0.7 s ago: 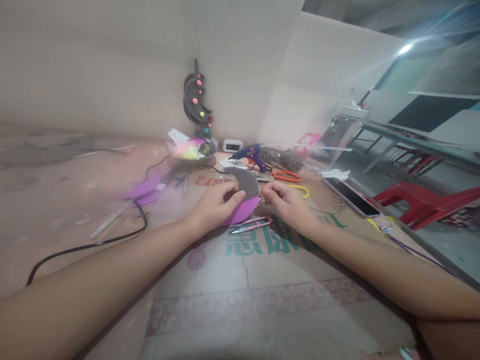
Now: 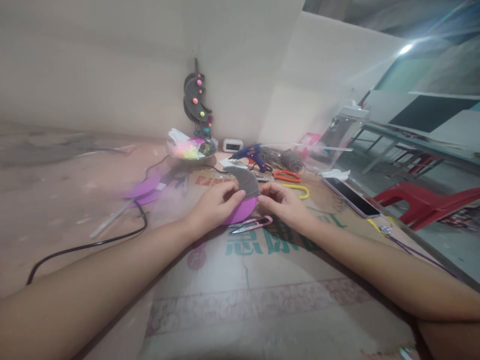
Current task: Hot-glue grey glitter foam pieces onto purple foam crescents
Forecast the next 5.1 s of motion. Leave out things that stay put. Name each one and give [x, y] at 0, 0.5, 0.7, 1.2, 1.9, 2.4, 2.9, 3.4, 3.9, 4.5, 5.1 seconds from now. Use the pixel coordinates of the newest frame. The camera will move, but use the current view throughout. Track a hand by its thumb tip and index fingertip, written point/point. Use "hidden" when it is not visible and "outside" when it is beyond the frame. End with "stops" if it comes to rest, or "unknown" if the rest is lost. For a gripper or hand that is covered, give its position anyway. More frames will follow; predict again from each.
purple and grey foam crescent: [251, 197] [251, 198] [251, 198] [246, 188] [251, 189] [243, 186] [245, 184] [244, 184] [241, 181] [236, 177] [238, 178]
blue hot glue gun: [250, 154] [250, 154] [250, 154] [250, 154] [250, 154] [250, 154] [250, 154] [251, 153] [254, 148] [280, 173] [274, 191]
left hand: [245, 193]/[234, 202] [245, 195]/[234, 205] [246, 194]/[234, 205] [240, 186]/[230, 197] [250, 195]/[248, 196] [235, 181]/[234, 190] [237, 181]/[237, 186] [234, 181]/[233, 189] [232, 178]/[230, 184] [227, 176]/[225, 182] [228, 177]/[226, 183]
right hand: [257, 198]/[257, 197] [258, 196]/[259, 200] [259, 195]/[258, 199] [261, 191]/[262, 195] [265, 194]/[266, 198] [264, 196]/[269, 202] [269, 179]/[269, 185] [261, 164]/[261, 154] [253, 158]/[258, 160] [272, 183]/[273, 188] [265, 199]/[267, 200]

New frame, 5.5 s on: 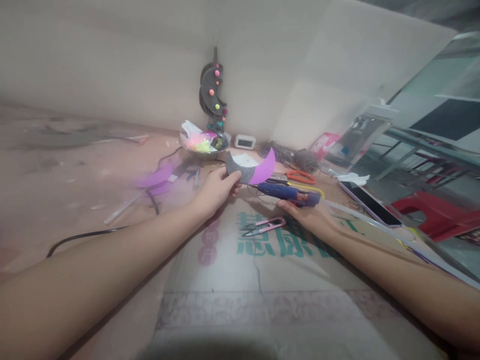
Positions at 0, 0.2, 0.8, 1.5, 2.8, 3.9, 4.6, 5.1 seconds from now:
blue hot glue gun: [287, 193] [287, 193] [286, 194] [286, 194] [291, 189] [294, 185] [295, 184] [307, 177]
right hand: [276, 200]/[277, 197] [275, 200]/[277, 198] [275, 201]/[276, 197] [275, 199]/[277, 197] [280, 196]/[282, 197] [283, 191]/[284, 193] [284, 191]/[288, 195] [299, 182]/[294, 199]

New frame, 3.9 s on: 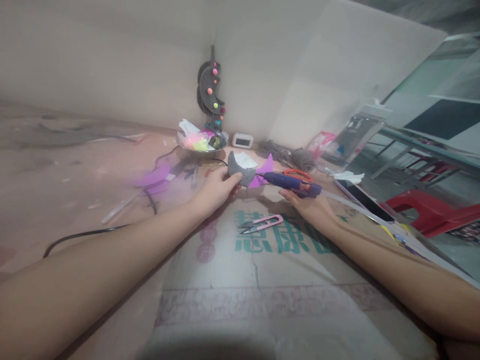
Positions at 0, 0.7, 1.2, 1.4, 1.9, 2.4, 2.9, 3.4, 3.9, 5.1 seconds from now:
purple and grey foam crescent: [253, 177] [254, 178] [254, 175] [253, 174] [253, 172] [258, 179] [258, 178] [254, 166] [260, 179] [263, 198]
blue hot glue gun: [290, 183] [291, 182] [303, 175] [306, 171] [319, 164] [271, 136] [266, 141] [260, 147] stops
left hand: [243, 175]/[240, 180] [244, 177]/[240, 184] [243, 174]/[240, 179] [241, 172]/[239, 178] [243, 171]/[239, 178] [249, 175]/[245, 182] [248, 173]/[246, 179] [247, 172]/[242, 177] [251, 181]/[247, 184] [248, 190]/[246, 195]
right hand: [280, 189]/[282, 191] [281, 189]/[285, 193] [296, 180]/[291, 197] [302, 176]/[291, 196] [317, 163]/[303, 177] [266, 144]/[269, 144] unknown

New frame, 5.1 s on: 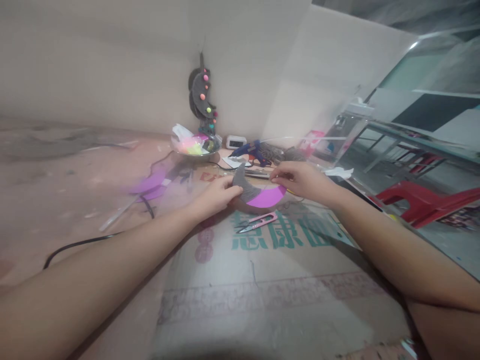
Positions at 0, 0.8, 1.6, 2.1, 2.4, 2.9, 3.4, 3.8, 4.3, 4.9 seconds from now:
purple and grey foam crescent: [257, 197] [260, 202] [258, 180] [257, 176] [257, 176] [259, 178] [258, 179] [261, 183] [260, 183] [258, 179]
right hand: [275, 180]/[272, 181] [271, 177]/[268, 179] [266, 177]/[264, 180] [258, 186]/[258, 190] [256, 189]/[256, 193] [254, 192]/[256, 195] [264, 178]/[263, 188] [265, 180]/[261, 184] [263, 181]/[260, 190] [256, 191]/[255, 193]

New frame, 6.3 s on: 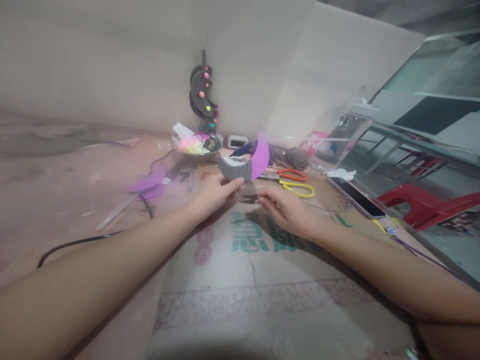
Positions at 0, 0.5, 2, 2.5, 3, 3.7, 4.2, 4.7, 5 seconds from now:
pink thread snips: [259, 198] [264, 186] [264, 188] [264, 187] [264, 187] [263, 187] [264, 187] [262, 195] [256, 218]
right hand: [262, 201]/[252, 200] [264, 191]/[261, 181] [264, 192]/[263, 184] [265, 192]/[263, 185] [265, 192]/[263, 183] [265, 192]/[262, 185] [264, 194]/[262, 183] [261, 202]/[258, 191] [259, 208]/[258, 197]

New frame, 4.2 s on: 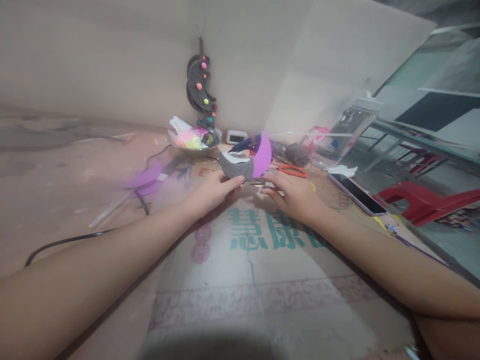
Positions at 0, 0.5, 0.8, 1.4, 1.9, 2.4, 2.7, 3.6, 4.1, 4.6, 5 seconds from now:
purple and grey foam crescent: [253, 169] [251, 168] [251, 166] [263, 177] [259, 181] [251, 176] [251, 178] [254, 186] [247, 186] [247, 187] [249, 191]
pink thread snips: [263, 183] [262, 192] [255, 215] [259, 214] [259, 214] [259, 214] [259, 214] [259, 214] [259, 214] [253, 233] [265, 173]
left hand: [245, 178]/[238, 190] [242, 177]/[237, 189] [243, 177]/[238, 187] [249, 180]/[244, 189] [253, 184]/[249, 190] [240, 170]/[237, 181] [242, 172]/[236, 184] [251, 182]/[244, 189] [243, 173]/[233, 189] [246, 178]/[234, 191] [247, 183]/[236, 194]
right hand: [263, 190]/[261, 180] [261, 199]/[257, 188] [259, 205]/[257, 194] [266, 182]/[267, 183] [270, 190]/[266, 187] [277, 185]/[270, 185] [292, 168]/[287, 165] [261, 187]/[262, 191] [269, 195]/[271, 197] [267, 228]/[259, 231] [275, 174]/[265, 175]

